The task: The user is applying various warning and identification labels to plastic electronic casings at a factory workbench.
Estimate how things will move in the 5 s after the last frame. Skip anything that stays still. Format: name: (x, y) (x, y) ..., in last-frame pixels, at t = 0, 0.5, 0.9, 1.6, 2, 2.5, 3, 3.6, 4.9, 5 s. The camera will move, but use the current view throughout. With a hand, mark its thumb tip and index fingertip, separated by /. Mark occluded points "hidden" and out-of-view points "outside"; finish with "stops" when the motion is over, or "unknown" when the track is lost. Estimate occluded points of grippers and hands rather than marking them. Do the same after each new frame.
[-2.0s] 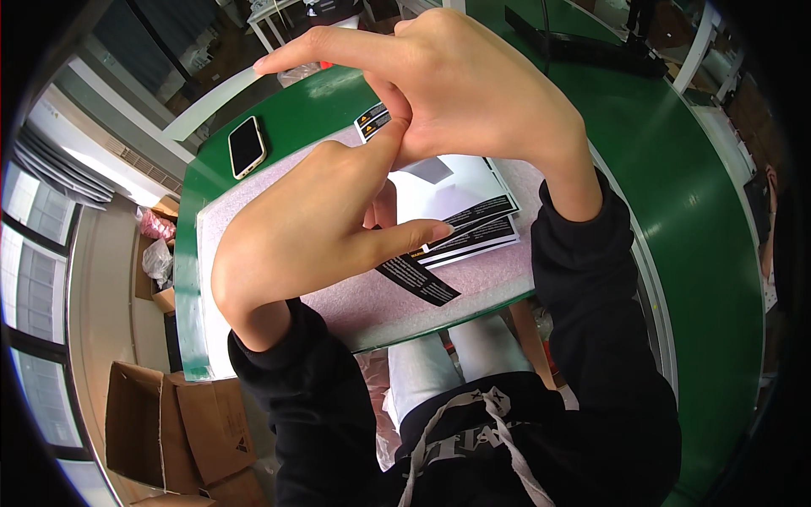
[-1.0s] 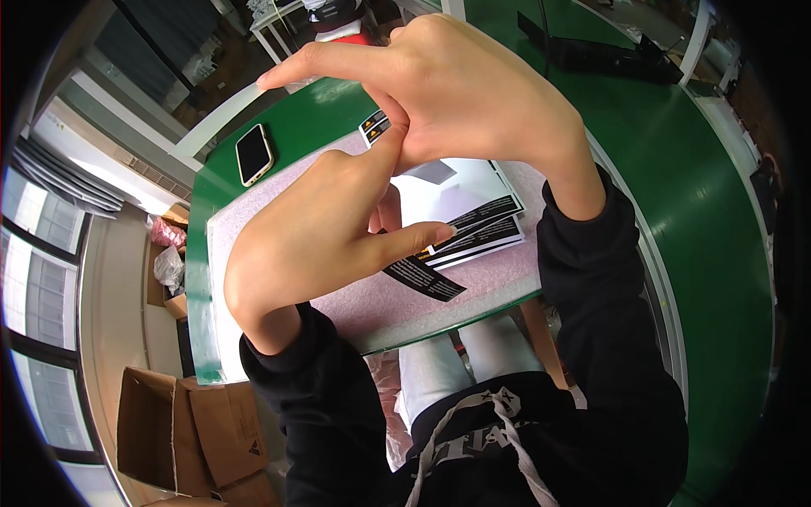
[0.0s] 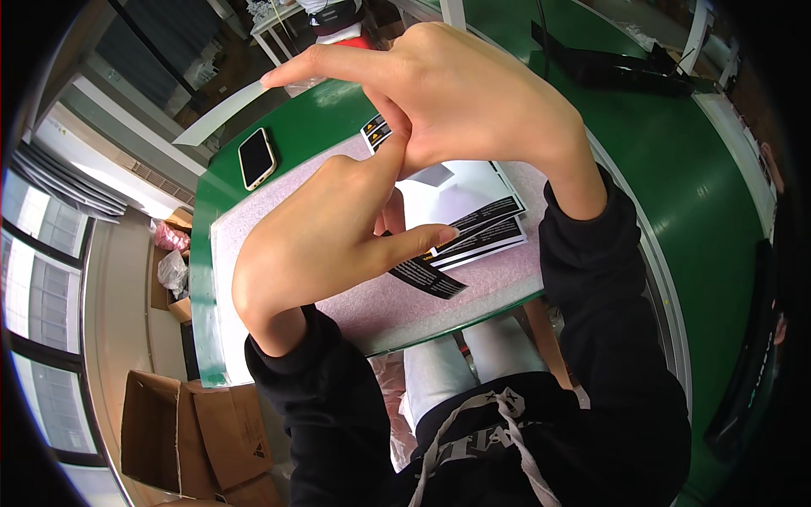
black plastic console casing: (618, 71) (618, 71) (619, 76) (655, 79) hidden hidden (431, 162) (431, 172) (438, 219) (441, 212)
black warning label: (219, 113) (595, 65) (646, 82) (676, 96) (663, 88) (625, 70) (486, 38) (607, 56) (582, 247) (703, 176)
black warning label: (426, 278) (379, 290) (363, 288) (381, 288) (383, 304) (442, 447) (382, 437) (349, 155) (170, 293) (173, 280)
black warning label: hidden (402, 152) (384, 158) (416, 165) (424, 176) (541, 347) (78, 346) (160, 307) (191, 436) (190, 418)
left hand: (435, 242)/(411, 178) (349, 304)/(347, 178) (323, 301)/(318, 196) (340, 306)/(343, 196) (344, 325)/(353, 212) (404, 473)/(435, 374) (398, 494)/(225, 451) (352, 234)/(199, 289) (359, 336)/(245, 341) (353, 320)/(237, 342)

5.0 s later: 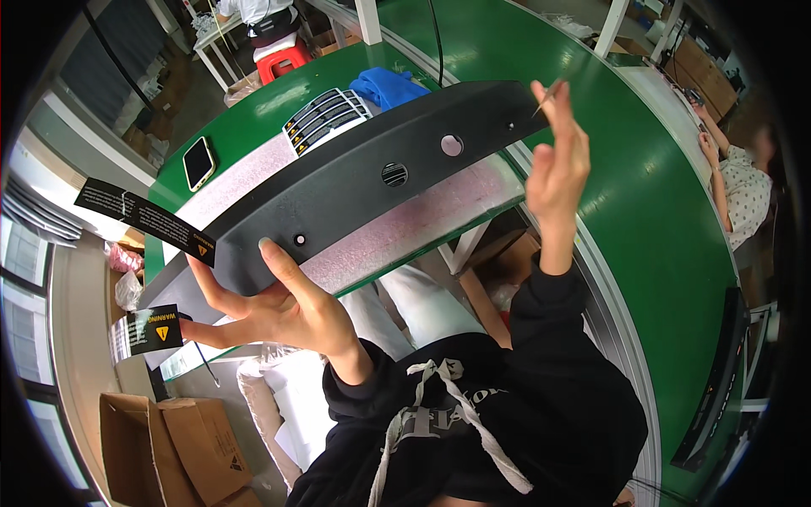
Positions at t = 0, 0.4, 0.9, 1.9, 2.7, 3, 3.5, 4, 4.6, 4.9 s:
black plastic console casing: (348, 188) (345, 202) (326, 222) (330, 218) (342, 213) (346, 211) (356, 204) (354, 203) (368, 197) (376, 196)
black warning label: (547, 101) (497, 120) (413, 199) (411, 206) (419, 195) (414, 199) (417, 201) (417, 199) (418, 197) (413, 205)
black warning label: (146, 219) (174, 188) (193, 211) (198, 200) (194, 210) (192, 214) (198, 213) (198, 214) (195, 218) (198, 228)
black warning label: (147, 332) (156, 313) (170, 294) (178, 283) (177, 285) (177, 286) (181, 284) (179, 284) (178, 294) (181, 294)
left hand: (264, 246)/(184, 268) (285, 256)/(187, 311) (364, 269)/(193, 297) (360, 249)/(200, 282) unknown
right hand: (535, 146)/(543, 92) (528, 106)/(511, 93) (410, 201)/(429, 175) (410, 204)/(431, 179) (463, 168)/(430, 119) (444, 176)/(426, 92) (441, 179)/(428, 90) (441, 178)/(428, 90) (416, 234)/(423, 199) (442, 199)/(434, 179)

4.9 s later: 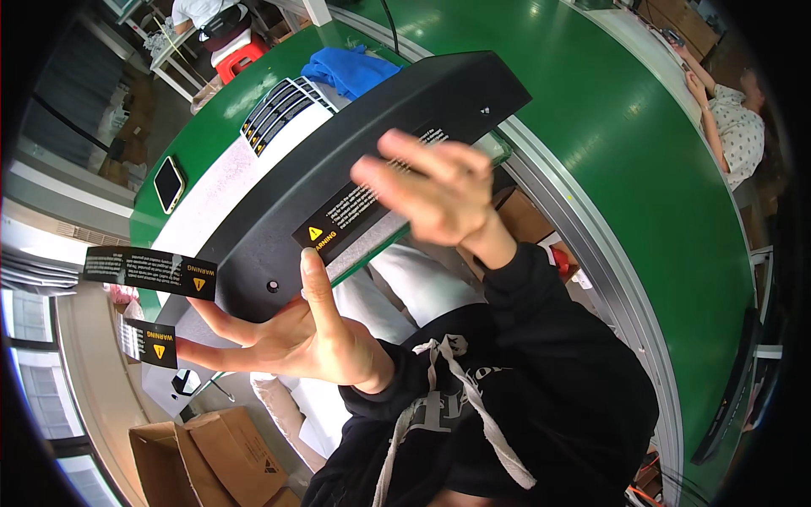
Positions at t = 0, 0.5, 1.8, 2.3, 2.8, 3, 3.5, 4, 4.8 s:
black plastic console casing: (323, 193) (332, 196) (564, 50) (587, 68) (579, 77) (692, 89) stops
black warning label: (370, 193) (402, 188) (625, 125) hidden hidden hidden hidden hidden hidden
black warning label: (150, 271) (149, 282) (258, 16) (257, 96) (255, 189) (211, 123) (161, 105) (163, 109) hidden
black warning label: (150, 342) (164, 371) outside (174, 120) (207, 115) (164, 39) (102, 85) hidden hidden
left hand: (305, 257)/(169, 330) (305, 246)/(191, 344) (436, 132)/(328, 68) (280, 174)/(210, 141) (230, 217)/(200, 131) (171, 177)/(152, 92) (123, 152)/(102, 99) (124, 146)/(106, 104) (231, 153)/(72, 73)
right hand: (405, 179)/(388, 160) (418, 253)/(386, 231) (661, 103)/(648, 89) (607, 65)/(599, 77) (570, 45)/(579, 49) (374, 6)/outside (218, 58)/(182, 36) (211, 49)/(203, 32) (168, 89)/(155, 51)

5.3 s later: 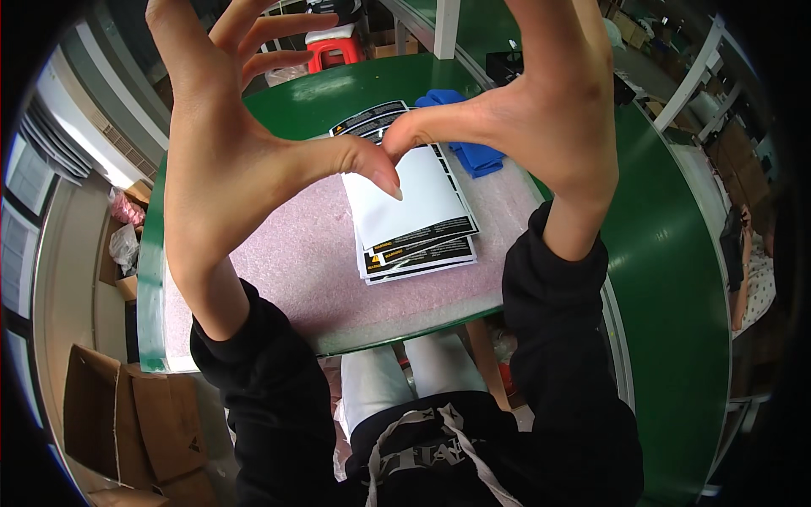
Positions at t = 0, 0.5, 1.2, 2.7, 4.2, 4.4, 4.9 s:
black plastic console casing: (509, 70) (509, 70) (584, 93) (370, 301) (390, 206) (381, 204) (347, 243)
black warning label: hidden hidden (522, 53) (715, 100) (688, 169) (708, 142) (510, 247)
black warning label: hidden hidden outside hidden (188, 203) (206, 195) (219, 213)

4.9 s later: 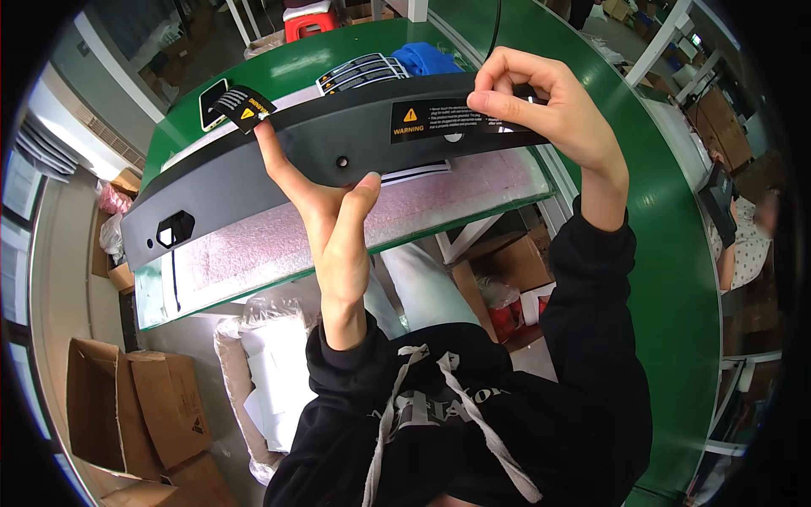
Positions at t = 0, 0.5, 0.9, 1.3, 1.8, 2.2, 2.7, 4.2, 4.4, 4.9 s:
black plastic console casing: (336, 150) (352, 151) (356, 153) (360, 153) (383, 145) (413, 142) (428, 139) (484, 158) (476, 124) (629, 160)
black warning label: (463, 120) (458, 150) (458, 155) (457, 156) (457, 154) (459, 155) (461, 153) (512, 212) (546, 278) (603, 152)
black warning label: (241, 105) (246, 115) (252, 118) (253, 120) (249, 120) (256, 120) (262, 115) (179, 148) outside (519, 11)
left hand: (369, 181)/(264, 126) (382, 196)/(258, 138) (389, 187)/(263, 138) (403, 172)/(269, 135) (398, 171)/(271, 135) (388, 175)/(273, 139) (388, 173)/(279, 131) (442, 195)/(224, 154) (538, 248)/(287, 65) (561, 130)/(525, 50)
right hand: (477, 106)/(481, 106) (469, 135)/(487, 134) (469, 140)/(487, 138) (470, 142)/(488, 139) (507, 135)/(499, 74) (498, 140)/(510, 70) (500, 138)/(515, 67) (629, 205)/(630, 162) (631, 202)/(601, 181) (698, 256)/(646, 246)

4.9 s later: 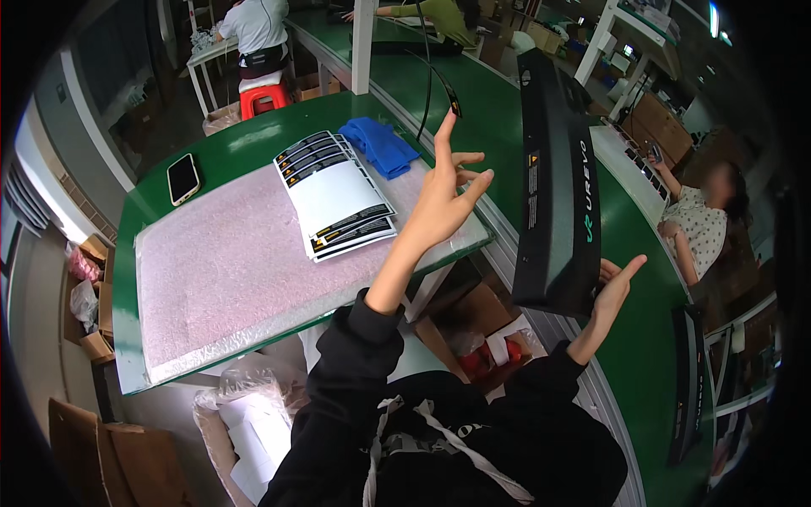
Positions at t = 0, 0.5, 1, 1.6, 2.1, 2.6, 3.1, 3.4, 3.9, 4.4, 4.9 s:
black plastic console casing: (558, 190) (553, 185) (546, 139) (546, 139) (546, 139) (546, 139) hidden hidden hidden hidden hidden
black warning label: (441, 82) (254, 206) (251, 175) (276, 91) (294, 104) (286, 121) hidden hidden hidden hidden hidden
white backing sheet with warning labels: (332, 190) (332, 190) (332, 190) (332, 190) (332, 190) (330, 189) (312, 156) (293, 139) (287, 128) (295, 118) (327, 191)
pair of black warning labels: (314, 164) (314, 164) (314, 164) (314, 164) (314, 164) (314, 164) (285, 130) (287, 125) (290, 114) (296, 98) (383, 55)
left hand: (485, 181)/(448, 117) (291, 238)/(266, 220) (232, 223)/(225, 190) (253, 121)/(250, 93) (264, 113)/(249, 94) (275, 174)/(273, 183) (269, 134)/(274, 137) (267, 114)/(269, 113) (266, 111)/(264, 104) (266, 105)/(269, 107) (284, 166)/(283, 172)
right hand: (639, 253)/(589, 262) (591, 180)/(579, 209) (308, 131)/(301, 116) (307, 102)/(312, 91) (321, 100)/(333, 96) (321, 139)/(319, 122) (294, 103)/(291, 76) (276, 102)/(281, 52) (277, 102)/(285, 38) (287, 87)/(290, 28) (419, 24)/outside

